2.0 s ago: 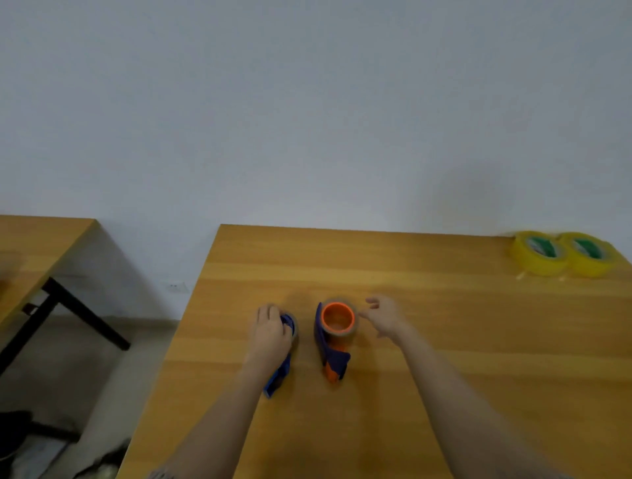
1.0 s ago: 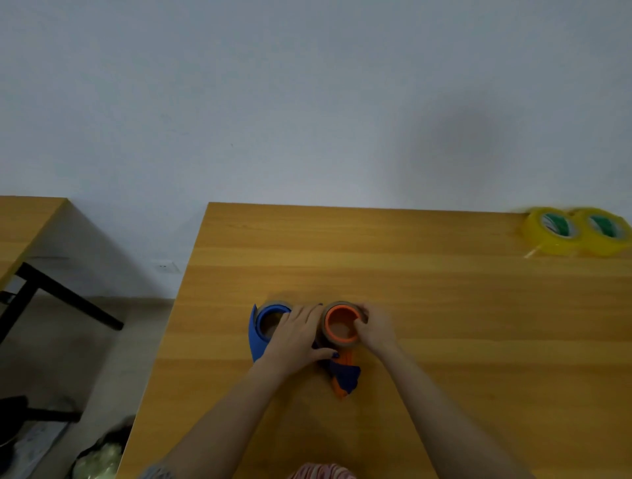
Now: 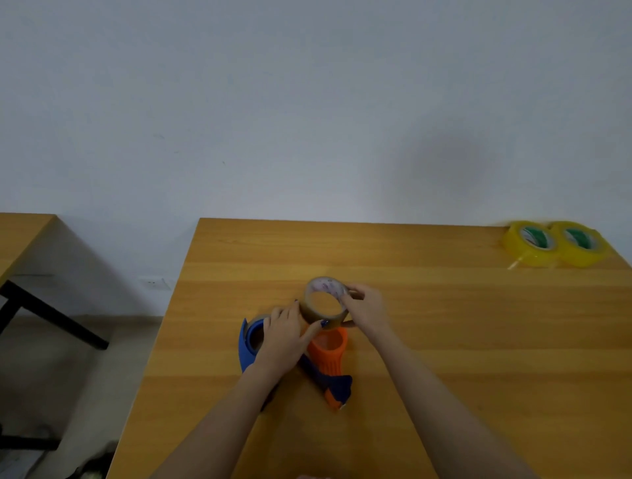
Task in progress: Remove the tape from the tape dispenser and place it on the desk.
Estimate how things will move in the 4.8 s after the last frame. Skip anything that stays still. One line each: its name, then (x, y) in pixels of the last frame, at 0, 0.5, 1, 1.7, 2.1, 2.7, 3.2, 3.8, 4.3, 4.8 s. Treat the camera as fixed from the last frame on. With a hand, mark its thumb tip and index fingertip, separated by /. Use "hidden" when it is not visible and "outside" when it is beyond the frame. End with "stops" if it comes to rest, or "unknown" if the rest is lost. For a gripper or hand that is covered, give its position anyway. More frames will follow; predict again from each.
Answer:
blue tape dispenser: (252, 351) (252, 351) (254, 335) (252, 339) (249, 355) (228, 380) (225, 386) (227, 365) (224, 358) (226, 354)
brown tape roll: (326, 301) (325, 250) (325, 236) (323, 232) stops
brown tape roll: (267, 333) (267, 333) (267, 333) (267, 333) (262, 342) (254, 358) (251, 353) (264, 282) (282, 249) (280, 229)
left hand: (320, 316)/(299, 296) (270, 329)/(261, 312) (248, 334)/(229, 315) (253, 341)/(243, 323) (246, 342)/(247, 330) (221, 352)/(223, 345) (219, 355)/(212, 335) (220, 347)/(213, 327) (224, 359)/(215, 344) (223, 357)/(219, 342)
right hand: (338, 290)/(339, 287) (336, 246)/(336, 257) (332, 232)/(337, 243) (298, 260)/(298, 258) (271, 321)/(266, 303) (272, 341)/(269, 332) (270, 335)/(273, 335) (285, 276)/(286, 275) (294, 250)/(299, 248) (298, 223)/(302, 220)

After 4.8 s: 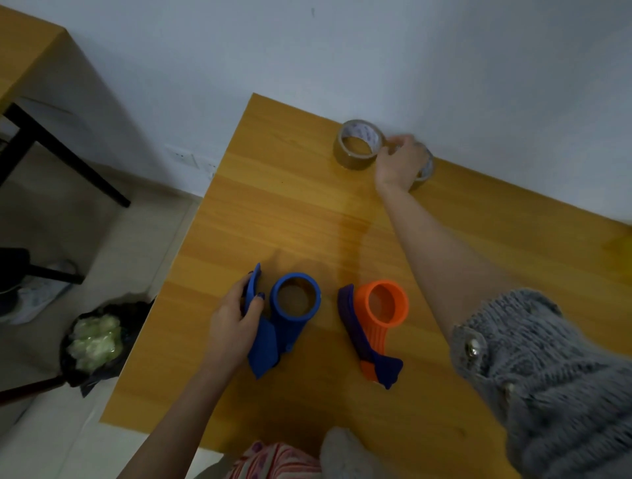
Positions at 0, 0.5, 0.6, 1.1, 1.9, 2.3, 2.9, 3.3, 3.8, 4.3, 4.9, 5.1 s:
blue tape dispenser: (279, 322) (278, 323) (279, 323) (281, 320) (278, 320) (266, 329) (278, 316) (280, 299) (271, 314) (265, 306) stops
orange and navy tape dispenser: (372, 330) (372, 330) (372, 330) (372, 330) (372, 330) (372, 330) (372, 330) (372, 330) (372, 330) (376, 352) (375, 343) (375, 343)
brown tape roll: (419, 166) (403, 152) (402, 151) (400, 156) stops
left hand: (260, 293)/(256, 270) (261, 294)/(257, 272) (262, 294)/(258, 272) (267, 289)/(259, 267) (263, 287)/(251, 268) (253, 282)/(253, 297) (236, 255)/(256, 274) (236, 244)/(246, 252) (233, 277)/(230, 261) (371, 332)/(377, 297) (416, 322)/(415, 297) (449, 318)/(446, 296)
right hand: (387, 144)/(393, 141) (386, 154)/(419, 150) (386, 155)/(419, 149) (376, 252)/(378, 234) (303, 293)/(306, 256) (299, 285)/(297, 277) (319, 267)/(316, 251) (334, 255)/(331, 239) (310, 281)/(308, 276) (390, 294)/(389, 282) (439, 309)/(434, 306) (475, 311)/(465, 308)

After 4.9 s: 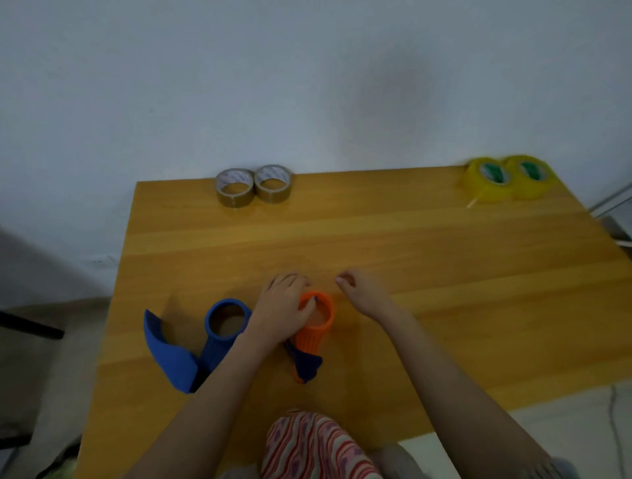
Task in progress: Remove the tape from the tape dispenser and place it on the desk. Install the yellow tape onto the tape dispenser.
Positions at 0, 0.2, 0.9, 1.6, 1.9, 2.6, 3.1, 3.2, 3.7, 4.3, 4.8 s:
yellow tape roll: (489, 180) (489, 180) (489, 180) (479, 180) (476, 191) (498, 260) (471, 291) (459, 296) (402, 331) (304, 305) (255, 307)
left hand: (316, 292)/(312, 276) (339, 278)/(335, 265) (420, 269)/(409, 255) (473, 245)/(459, 233) (494, 240)/(479, 229) (540, 252)/(540, 261) (527, 298)/(491, 306) (515, 306)/(480, 312) (456, 357)/(397, 355) (316, 333)/(300, 330) (175, 339)/(156, 332)
right hand: (336, 277)/(338, 279) (361, 266)/(360, 269) (457, 245)/(447, 246) (506, 193)/(507, 171) (505, 201)/(500, 193) (560, 271)/(539, 258) (546, 271)/(521, 252) (533, 283)/(508, 261) (463, 335)/(451, 302) (337, 305)/(338, 275) (269, 318)/(279, 286)

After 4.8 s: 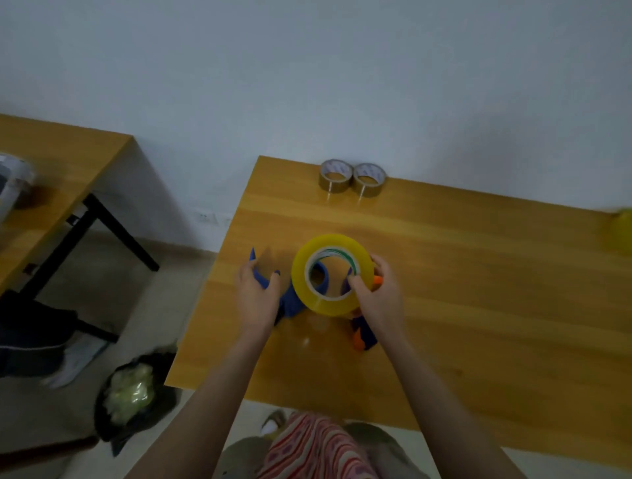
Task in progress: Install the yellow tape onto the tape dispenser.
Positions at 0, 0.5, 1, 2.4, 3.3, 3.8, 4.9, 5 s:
blue tape dispenser: (284, 296) (283, 295) (260, 287) stops
yellow tape roll: (332, 274) (319, 267) (293, 237) (273, 224) (287, 236) (289, 258) (284, 270) (285, 271)
left hand: (275, 270)/(260, 262) (258, 271)/(249, 254) (249, 234)/(242, 221) (266, 218)/(265, 217) (279, 228)/(271, 230) (280, 245)/(267, 244) (270, 257)/(221, 228) (272, 264)/(225, 242)
right hand: (353, 273)/(365, 252) (340, 265)/(350, 247) (315, 237)/(331, 230) (313, 243)/(306, 251) (301, 239)/(323, 230) (305, 254)/(326, 260) (295, 276)/(310, 286) (295, 275)/(312, 279)

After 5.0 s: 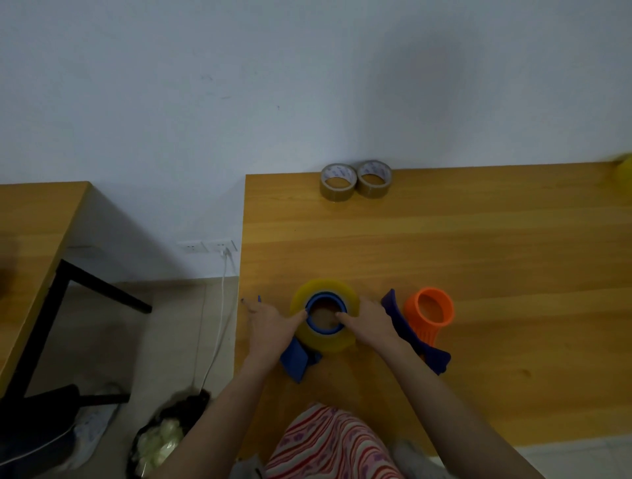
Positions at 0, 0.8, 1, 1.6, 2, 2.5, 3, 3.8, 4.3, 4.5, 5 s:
yellow tape roll: (624, 174) (624, 174) (624, 174) (624, 174) (624, 174) (624, 174) (624, 174) (624, 174) (624, 174) outside (631, 221)
left hand: (309, 309)/(246, 295) (311, 314)/(289, 292) (311, 315)/(289, 291) (356, 292)/(337, 261) (443, 296)/(427, 271) (512, 290)/(493, 264) (569, 279)/(544, 254) outside/(622, 253) outside outside outside
right hand: (332, 311)/(348, 307) (330, 315)/(352, 293) (329, 314)/(352, 294) (395, 288)/(397, 275) (478, 288)/(470, 276) (551, 287)/(540, 274) (592, 270)/(578, 261) outside outside outside outside

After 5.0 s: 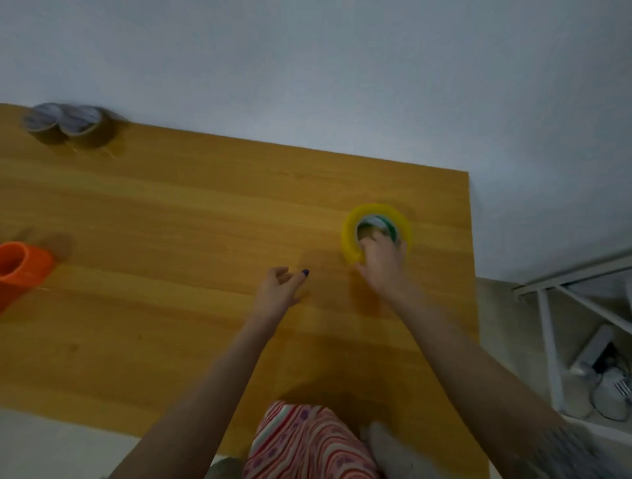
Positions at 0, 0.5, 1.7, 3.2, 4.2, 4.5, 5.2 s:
orange and navy tape dispenser: (20, 274) (20, 274) (20, 274) (20, 274) (20, 274) (20, 274) (12, 285)
yellow tape roll: (376, 234) (278, 280) (29, 345) outside (24, 259) (25, 257) (44, 264)
left hand: (306, 271)/(286, 267) (270, 289)/(251, 289) outside outside outside outside outside
right hand: (355, 257)/(361, 245) (269, 333)/(272, 307) (8, 404)/(46, 323) outside outside/(24, 260) outside/(29, 259) (4, 263)/(59, 260)

